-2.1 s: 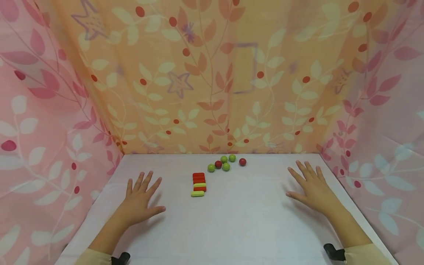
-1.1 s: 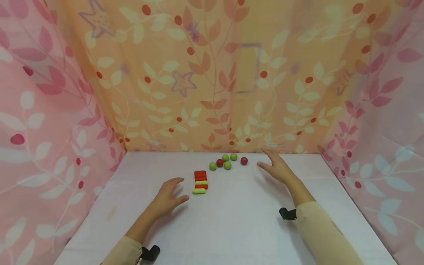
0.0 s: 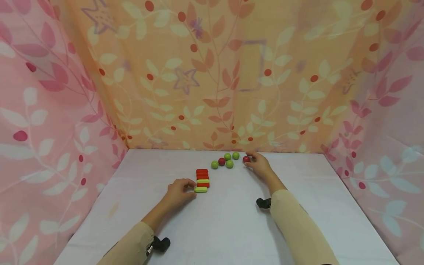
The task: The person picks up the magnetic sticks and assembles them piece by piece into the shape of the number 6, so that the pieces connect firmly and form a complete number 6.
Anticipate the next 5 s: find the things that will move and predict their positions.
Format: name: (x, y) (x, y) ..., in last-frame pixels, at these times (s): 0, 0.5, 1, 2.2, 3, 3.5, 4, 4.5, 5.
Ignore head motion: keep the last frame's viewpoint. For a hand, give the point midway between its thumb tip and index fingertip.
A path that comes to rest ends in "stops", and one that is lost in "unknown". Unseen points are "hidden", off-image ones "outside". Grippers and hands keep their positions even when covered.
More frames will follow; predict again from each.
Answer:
red magnetic ball: (246, 160) (247, 159) (246, 159) (253, 175) (256, 182) stops
yellow-green magnetic stick: (201, 190) (201, 190) (201, 190) (207, 186) (230, 179) (237, 179) (242, 180) stops
left hand: (195, 191) (196, 191) (197, 192) (202, 188) (226, 181) (234, 181) (238, 181) stops
right hand: (246, 159) (245, 159) (245, 159) (251, 174) (253, 183) (253, 184) (253, 184) (252, 184) (248, 182)

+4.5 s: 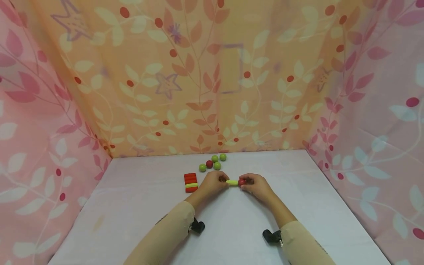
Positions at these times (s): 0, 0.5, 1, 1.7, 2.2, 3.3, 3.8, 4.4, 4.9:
green magnetic ball: (202, 168) (202, 168) (202, 168) (202, 168) (202, 168) (203, 168) (206, 169) (220, 181) (223, 182)
left hand: (228, 183) (228, 184) (228, 184) (223, 179) (205, 160) (203, 168) (206, 169) (220, 182) (224, 183)

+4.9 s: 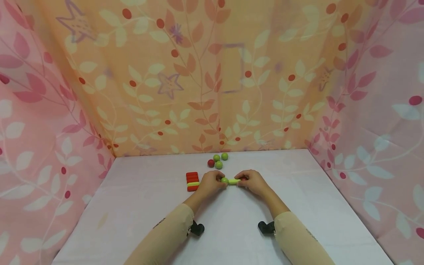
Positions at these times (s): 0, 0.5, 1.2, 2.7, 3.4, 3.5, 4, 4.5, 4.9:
red magnetic stick: (193, 188) (193, 188) (193, 188) (196, 193) (201, 192) (203, 192) (212, 191) (219, 189) (221, 188)
left hand: (225, 182) (223, 181) (196, 187) (195, 196) (200, 196) (202, 196) (211, 196) (218, 193) (220, 193)

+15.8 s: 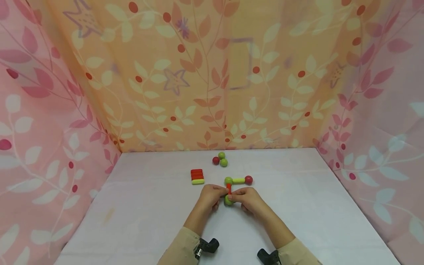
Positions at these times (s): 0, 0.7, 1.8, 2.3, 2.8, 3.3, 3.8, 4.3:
yellow-green magnetic stick: (198, 181) (198, 181) (198, 182) (199, 184) (199, 183) (200, 187) (210, 200) (220, 208)
left hand: (226, 193) (198, 181) (195, 185) (195, 186) (196, 187) (197, 191) (207, 206) (217, 214)

